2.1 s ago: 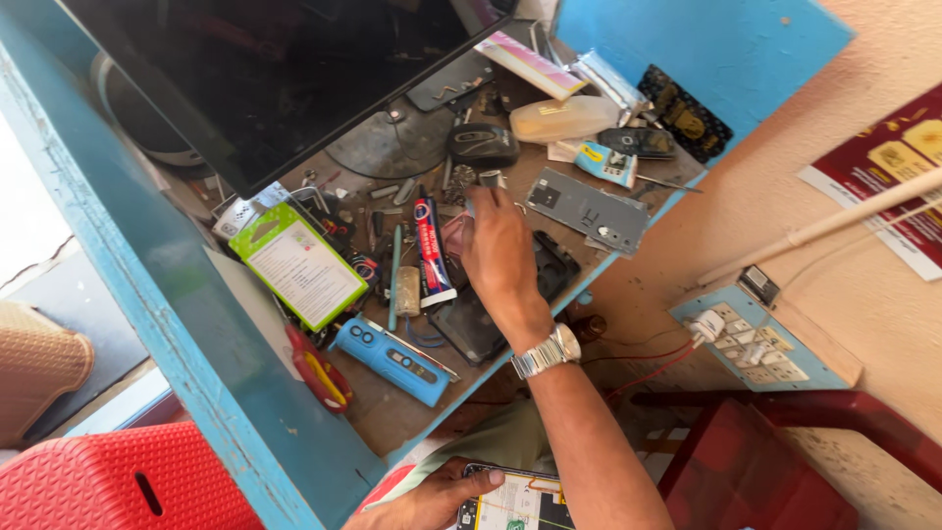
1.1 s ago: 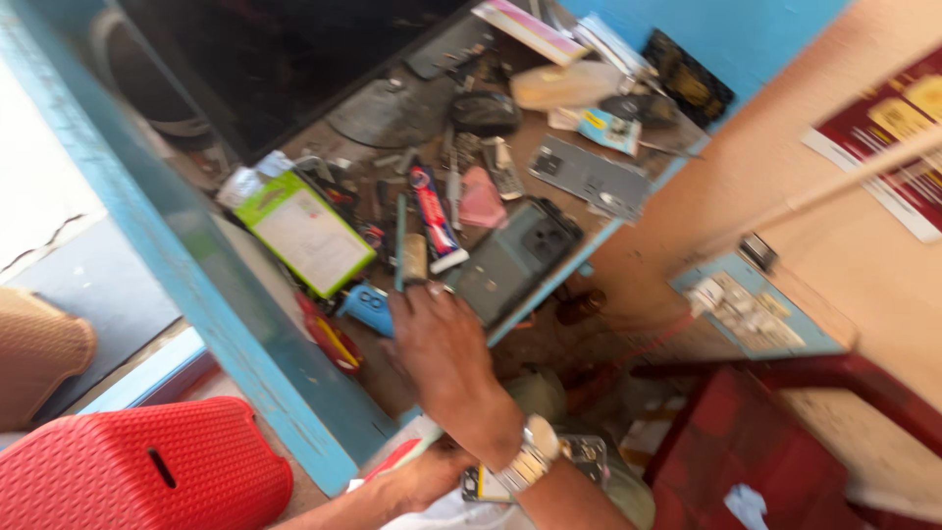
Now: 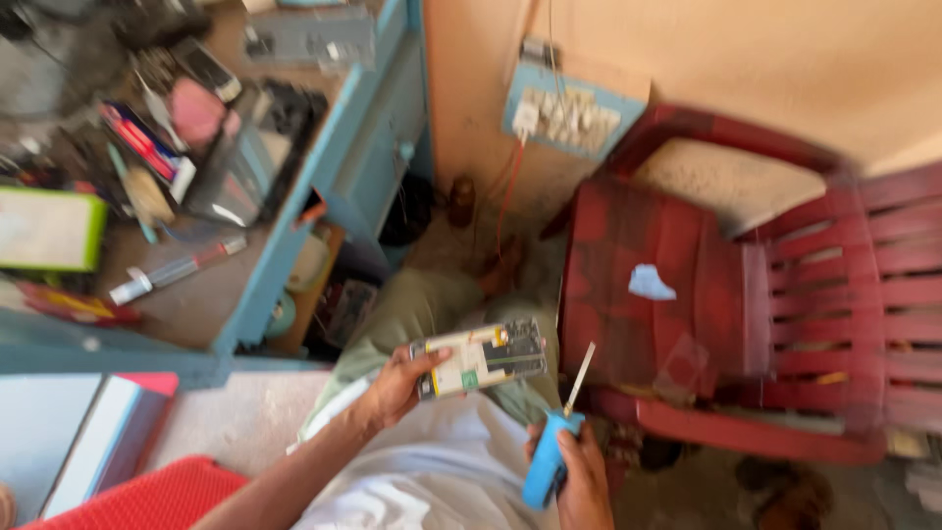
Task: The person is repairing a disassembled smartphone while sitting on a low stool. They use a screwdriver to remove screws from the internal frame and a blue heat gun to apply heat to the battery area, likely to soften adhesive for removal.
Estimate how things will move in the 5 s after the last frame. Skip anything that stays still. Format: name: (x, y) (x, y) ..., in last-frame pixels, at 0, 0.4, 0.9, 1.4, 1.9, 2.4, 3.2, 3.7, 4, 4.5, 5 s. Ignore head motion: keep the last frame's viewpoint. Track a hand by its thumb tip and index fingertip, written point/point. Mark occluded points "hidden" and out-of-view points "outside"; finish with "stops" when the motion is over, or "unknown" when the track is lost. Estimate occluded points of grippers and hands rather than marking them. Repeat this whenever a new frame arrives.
blue electric tool with metal rod: (549, 459) (548, 461) (549, 465) (551, 436) (547, 421) (544, 417) (539, 414) (530, 414) stops
left hand: (444, 350)/(465, 351) (464, 353)/(482, 357) (463, 352)/(479, 354) (468, 354)/(483, 359) stops
right hand: (568, 433)/(556, 419) (565, 422)/(551, 409) (558, 423)/(546, 419) (546, 420)/(562, 402) (540, 414)/(564, 397) (535, 409)/(562, 390) (526, 409)/(555, 389) (517, 412)/(546, 389) stops

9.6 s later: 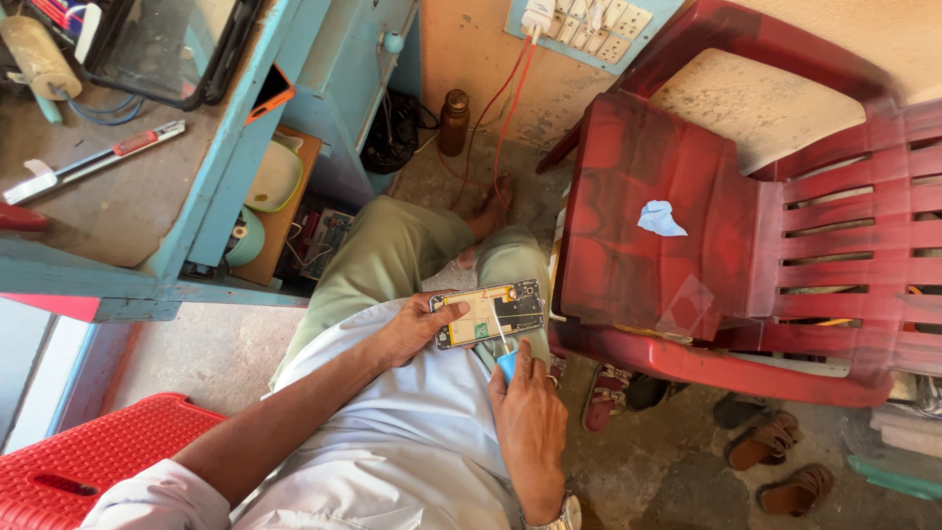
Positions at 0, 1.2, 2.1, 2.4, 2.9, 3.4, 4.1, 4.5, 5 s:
disassembled smartphone: (486, 315) (450, 336) (445, 353) (445, 353) (445, 353) (458, 340) (480, 332) stops
blue electric tool with metal rod: (509, 368) (565, 427) (535, 437) (550, 457) (584, 453) (549, 439) (501, 370) (489, 366) (489, 364)
left hand: (464, 308)/(476, 311) (429, 325)/(434, 314) (446, 395)/(459, 382) (408, 382)/(400, 389) (393, 304)/(396, 259) (458, 336)/(461, 325) (480, 340)/(483, 322) stops
right hand: (497, 370)/(527, 343) (557, 397)/(560, 365) (524, 452)/(522, 403) (539, 474)/(533, 428) (576, 424)/(568, 389) (554, 405)/(550, 375) (489, 367)/(520, 339) (478, 365)/(509, 333) (476, 364)/(507, 329)

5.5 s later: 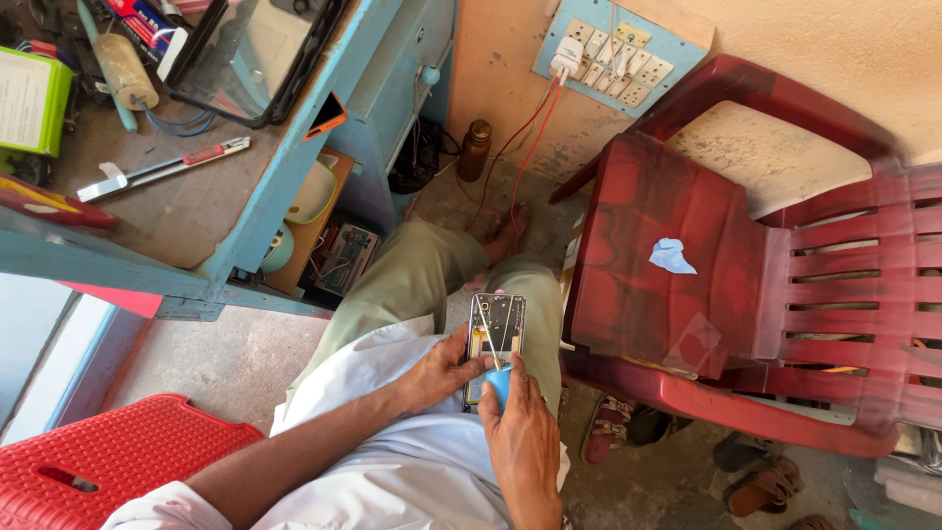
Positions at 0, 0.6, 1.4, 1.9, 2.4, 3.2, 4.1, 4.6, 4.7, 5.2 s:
disassembled smartphone: (495, 350) (494, 351) (493, 352) (493, 352) (494, 351) (492, 349) (503, 363) (511, 398) (511, 401) (507, 407)
blue electric tool with metal rod: (499, 387) (513, 387) (513, 386) (516, 386) (501, 386) (498, 385) (549, 412) (560, 433) (559, 437) (555, 444)
left hand: (490, 360)/(495, 344) (489, 359)/(490, 345) (488, 360)/(496, 340) (488, 360)/(496, 339) (490, 358)/(496, 340) (487, 358)/(492, 342) (498, 366)/(507, 345) (499, 376)/(502, 356) (492, 349)/(495, 338) (490, 339)/(492, 333)
right hand: (486, 387)/(519, 354) (501, 384)/(535, 360) (500, 384)/(535, 359) (503, 384)/(538, 359) (487, 384)/(521, 356) (485, 383)/(517, 353) (529, 386)/(553, 372) (539, 413)/(558, 386) (537, 415)/(558, 387) (531, 425)/(554, 398)

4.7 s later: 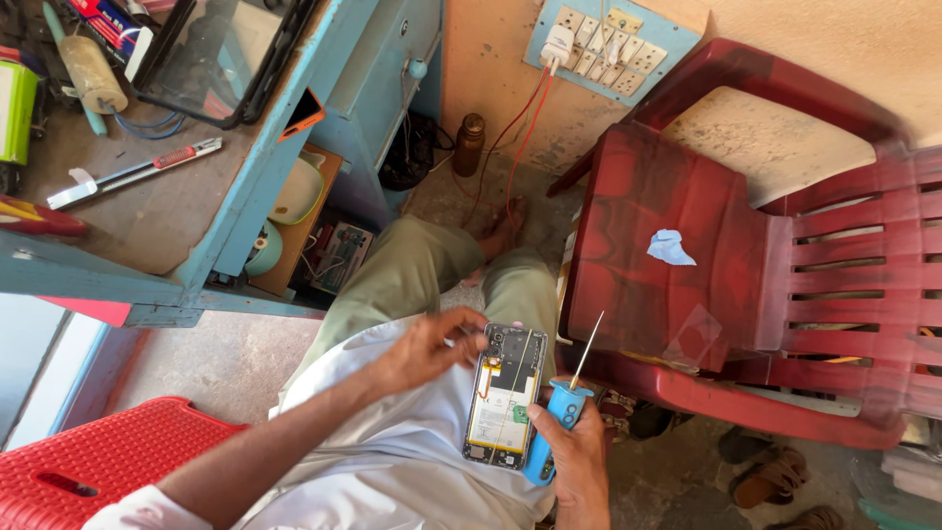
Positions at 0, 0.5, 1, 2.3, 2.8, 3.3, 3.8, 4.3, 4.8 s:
disassembled smartphone: (505, 396) (501, 402) (493, 417) (485, 409) (476, 423) (499, 402) (519, 372) (485, 393) (493, 370)
blue electric tool with metal rod: (555, 431) (551, 439) (544, 446) (538, 431) (532, 437) (553, 423) (551, 419) (564, 435) (567, 412)
left hand: (485, 345)/(488, 334) (482, 334)/(484, 328) (472, 354)/(468, 345) (470, 357)/(483, 339) (512, 328)/(533, 315) (482, 247)/(473, 246) (479, 403)/(491, 387) (448, 386)/(480, 371) (456, 353)/(480, 358)
right hand: (533, 410)/(553, 382) (527, 420)/(550, 393) (515, 434)/(535, 401) (516, 416)/(529, 383) (505, 427)/(517, 392) (530, 411)/(542, 376) (544, 390)/(557, 366) (553, 403)/(571, 385) (557, 381)/(580, 363)

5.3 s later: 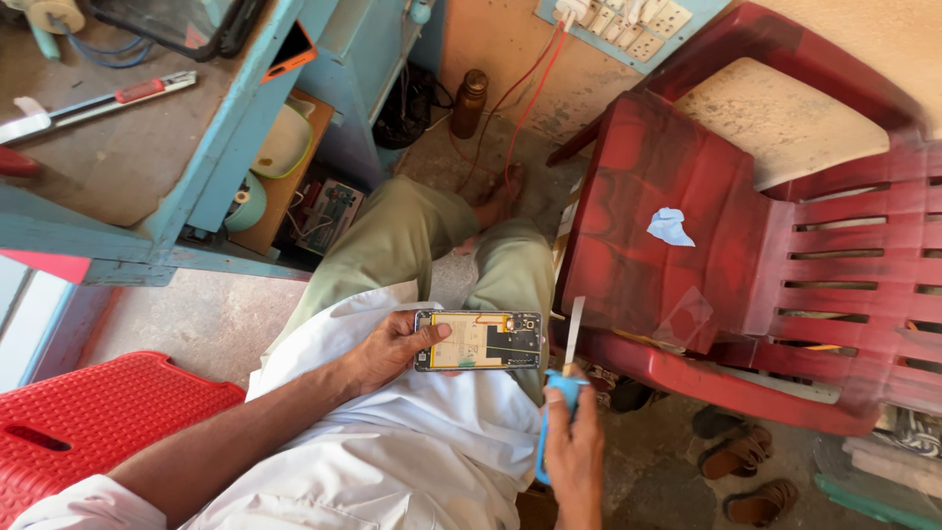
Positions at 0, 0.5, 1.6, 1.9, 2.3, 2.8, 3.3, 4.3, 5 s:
blue electric tool with metal rod: (556, 423) (540, 407) (522, 396) (517, 397) (516, 394) (510, 393) (507, 394) (483, 398) (469, 402)
right hand: (554, 392)/(570, 370) (533, 398)/(549, 395) (509, 392)/(535, 384) (504, 391)/(533, 374) (502, 390)/(534, 371) (498, 390)/(530, 370) (496, 393)/(527, 372) (469, 400)/(501, 372) (454, 403)/(487, 371)

